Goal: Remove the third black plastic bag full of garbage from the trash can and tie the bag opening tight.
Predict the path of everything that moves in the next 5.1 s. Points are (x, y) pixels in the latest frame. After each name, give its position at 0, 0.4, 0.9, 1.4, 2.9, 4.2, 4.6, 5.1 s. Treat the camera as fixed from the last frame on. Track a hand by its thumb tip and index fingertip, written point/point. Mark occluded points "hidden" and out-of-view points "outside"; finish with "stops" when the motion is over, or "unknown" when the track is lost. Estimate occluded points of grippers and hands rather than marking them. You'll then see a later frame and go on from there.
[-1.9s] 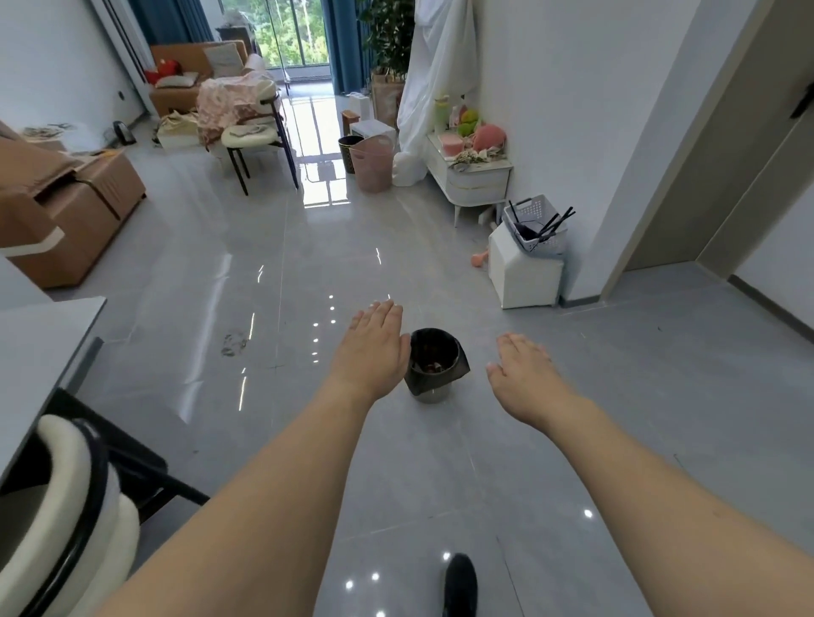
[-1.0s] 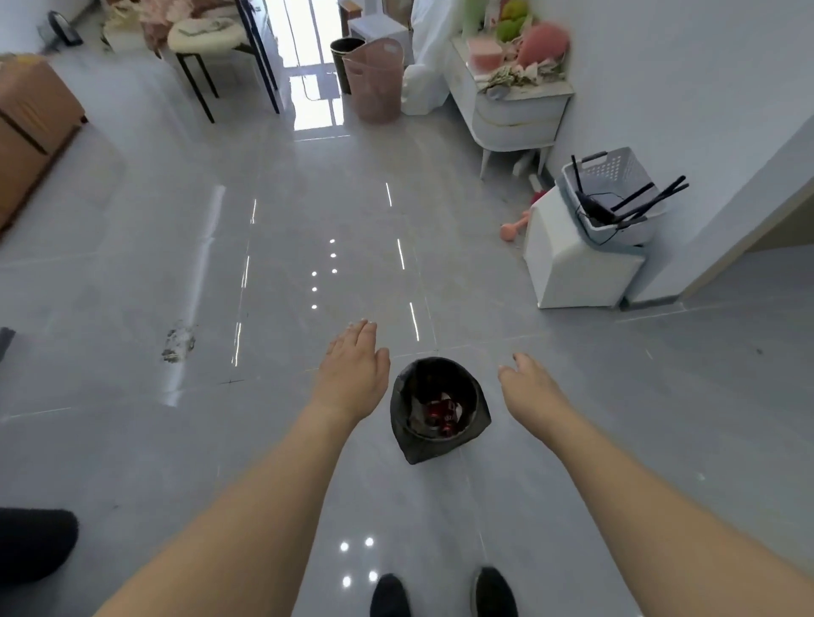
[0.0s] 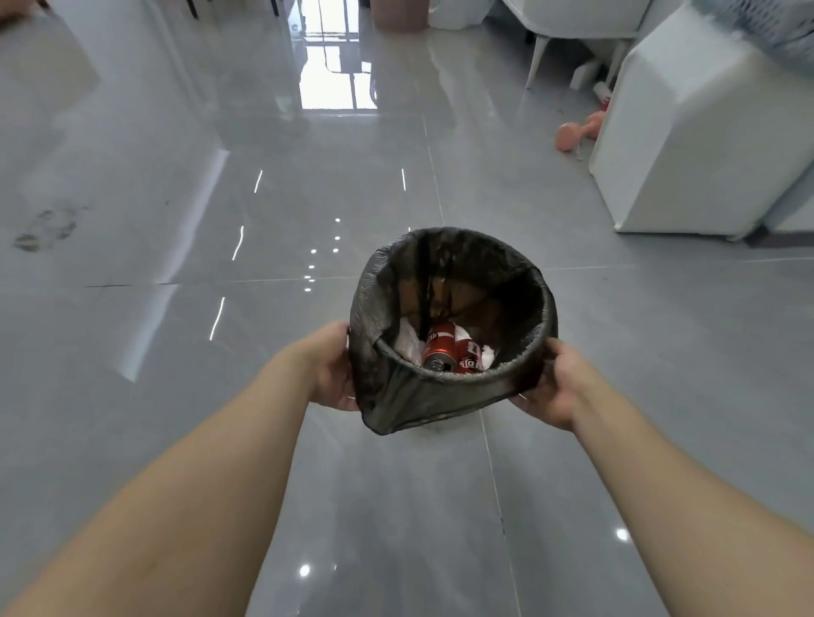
black plastic garbage bag: (450, 328) (454, 304) (464, 291) (557, 180) outside (668, 487) (676, 461) (644, 470)
left hand: (370, 333)/(391, 363) (345, 308)/(368, 313) (379, 192)/(392, 203) outside (704, 409)/(693, 404) (556, 457)/(559, 466) (559, 432)/(565, 421) (554, 499)/(524, 488)
right hand: (535, 340)/(512, 345) (558, 328)/(551, 326) (558, 210)/(551, 206) (794, 13)/(747, 2) outside (703, 503)/(716, 555) (707, 437)/(728, 484) (672, 429)/(688, 470)

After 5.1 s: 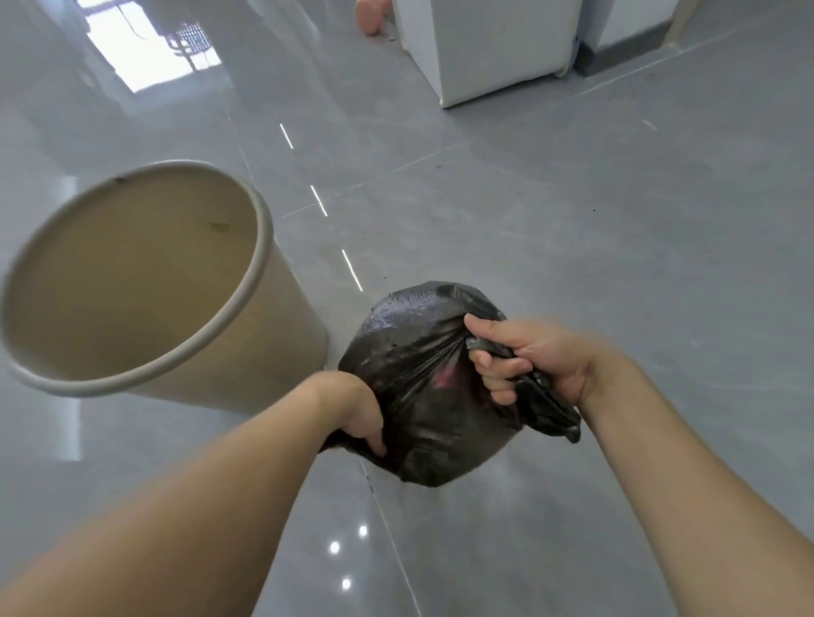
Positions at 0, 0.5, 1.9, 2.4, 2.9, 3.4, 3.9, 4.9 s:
black plastic garbage bag: (430, 384) (450, 336) (472, 315) (470, 322) (445, 340) (434, 330) (451, 333) (418, 408)
left hand: (382, 446)/(352, 446) (375, 359)/(395, 353) (402, 365)/(406, 375) (396, 380)/(400, 383) (336, 379)/(326, 382) (344, 352)/(332, 361) (349, 344)/(329, 347) (398, 293)/(409, 306)
right hand: (463, 318)/(485, 361) (527, 289)/(506, 308) (488, 309)/(497, 288) (472, 316)/(479, 306) (442, 316)/(426, 304) (469, 292)/(460, 253) (417, 325)/(394, 310) (434, 351)/(469, 351)

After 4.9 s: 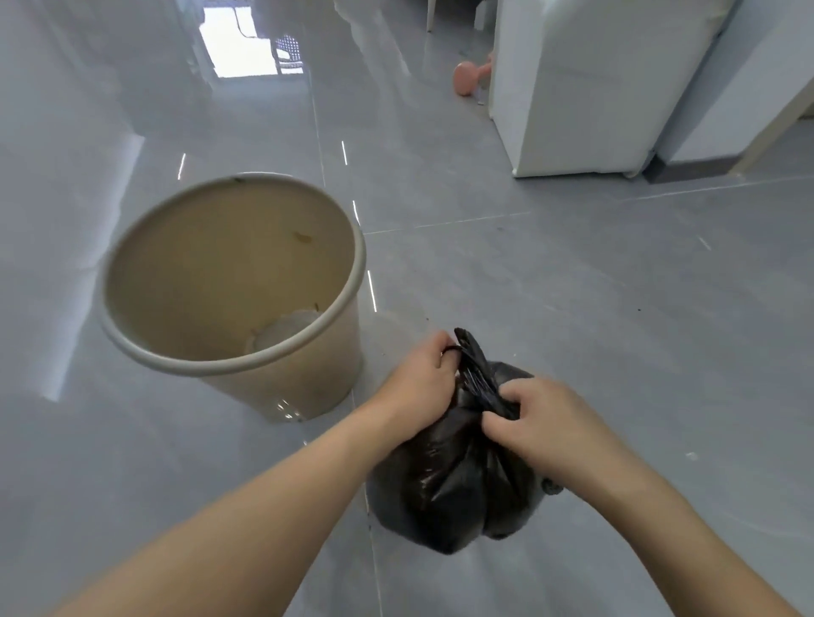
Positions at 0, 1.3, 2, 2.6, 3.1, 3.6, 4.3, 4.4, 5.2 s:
black plastic garbage bag: (454, 464) (437, 455) (440, 446) (440, 454) (442, 455) (445, 459) (441, 454) (442, 454) (440, 463)
left hand: (456, 347)/(464, 362) (395, 411)/(408, 392) (390, 393)/(403, 382) (403, 412)/(419, 367) (423, 393)/(434, 379) (432, 399)/(436, 411) (432, 362)/(426, 381) (432, 352)/(424, 377) (433, 387)/(443, 359)
right hand: (484, 414)/(519, 424) (470, 403)/(492, 425) (468, 383)/(502, 420) (480, 391)/(472, 408) (482, 373)/(500, 412) (474, 370)/(447, 391) (483, 404)/(472, 406) (487, 404)/(468, 398) (489, 405)/(478, 410)

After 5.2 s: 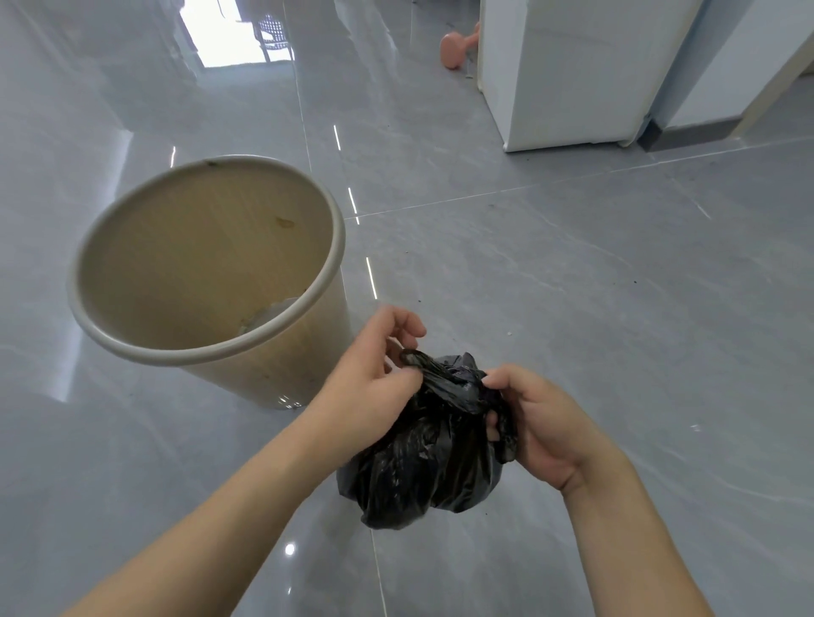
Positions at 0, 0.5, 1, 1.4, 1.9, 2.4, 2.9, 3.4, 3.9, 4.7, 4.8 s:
black plastic garbage bag: (427, 443) (432, 442) (441, 452) (436, 448) (436, 450) (463, 447) (484, 488) (443, 466) (467, 469) (480, 477) (479, 473)
left hand: (417, 367)/(426, 337) (379, 348)/(403, 361) (400, 405)/(352, 424) (369, 395)/(328, 432) (390, 397)/(364, 419) (411, 457)/(391, 463) (406, 374)/(429, 384) (401, 366)/(406, 390) (414, 380)/(423, 396) (427, 427)/(433, 420) (426, 422)/(428, 421)
right hand: (477, 383)/(465, 389) (505, 337)/(501, 351) (510, 364)/(524, 371) (518, 373)/(545, 386) (512, 388)/(497, 409) (473, 388)/(449, 396) (455, 466)/(488, 457) (465, 422)/(465, 418) (481, 413)/(470, 392) (471, 408)/(471, 391) (470, 402)/(469, 410)

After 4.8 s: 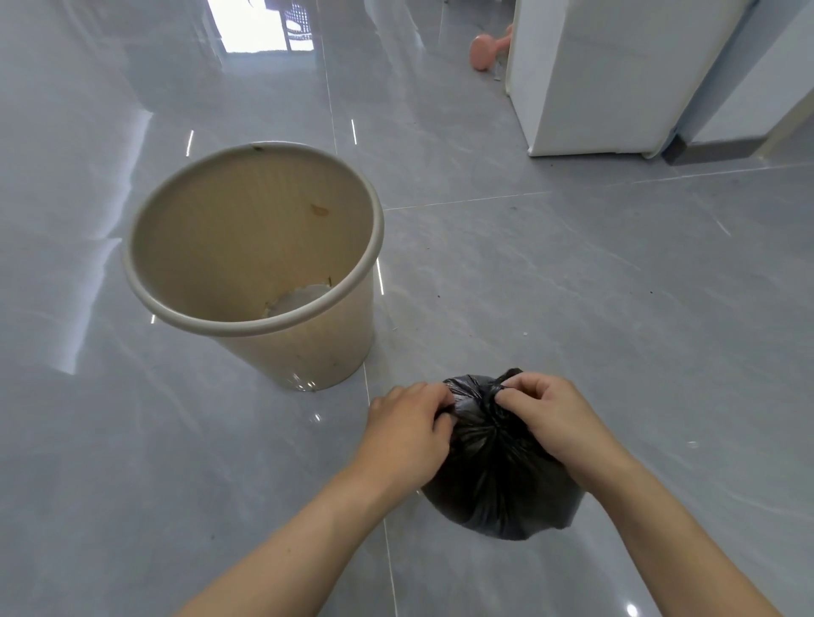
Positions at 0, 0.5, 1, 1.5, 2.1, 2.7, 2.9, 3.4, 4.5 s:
black plastic garbage bag: (497, 462) (493, 449) (494, 435) (495, 438) (468, 432) (509, 385) (515, 275) hidden hidden
left hand: (449, 410)/(451, 409) (436, 399)/(440, 401) (427, 404)/(440, 380) (464, 413)/(440, 434) (402, 402)/(388, 368) (465, 330)/(468, 328) (457, 230)/(472, 231) unknown
right hand: (491, 394)/(490, 401) (492, 390)/(503, 401) (517, 393)/(514, 392) (504, 384)/(501, 397) (483, 404)/(504, 394) (532, 315)/(534, 327) (559, 221)/(562, 240) unknown

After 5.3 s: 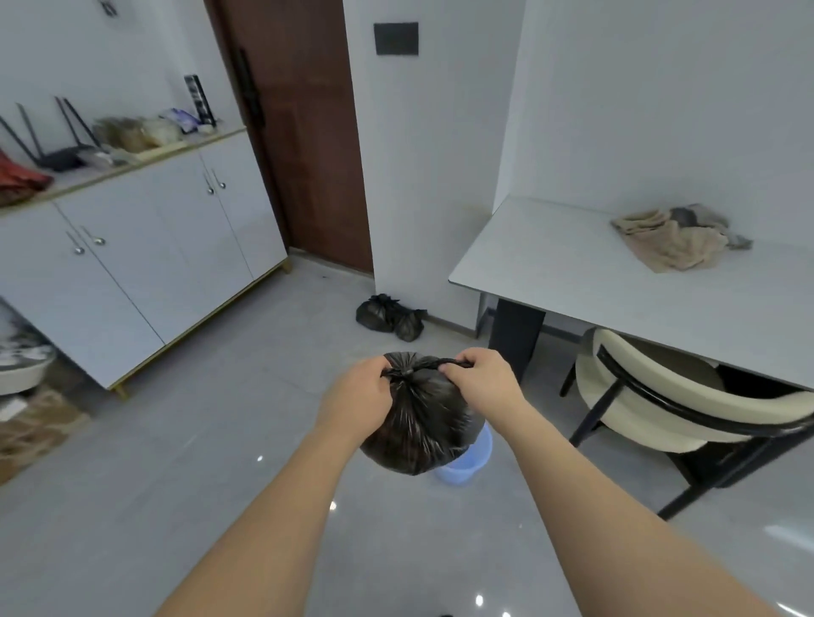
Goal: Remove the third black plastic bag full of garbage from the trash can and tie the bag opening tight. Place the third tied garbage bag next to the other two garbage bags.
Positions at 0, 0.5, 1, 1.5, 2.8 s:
black plastic garbage bag: (422, 413) (400, 289) (349, 225) (368, 208) (433, 331)
left hand: (380, 375)/(391, 377) (371, 267)/(380, 269) (335, 210)/(341, 211) (360, 194)/(362, 195) (429, 319)/(431, 319)
right hand: (442, 364)/(447, 377) (416, 264)/(419, 272) (364, 202)/(365, 209) (386, 185)/(387, 190) (444, 324)/(444, 327)

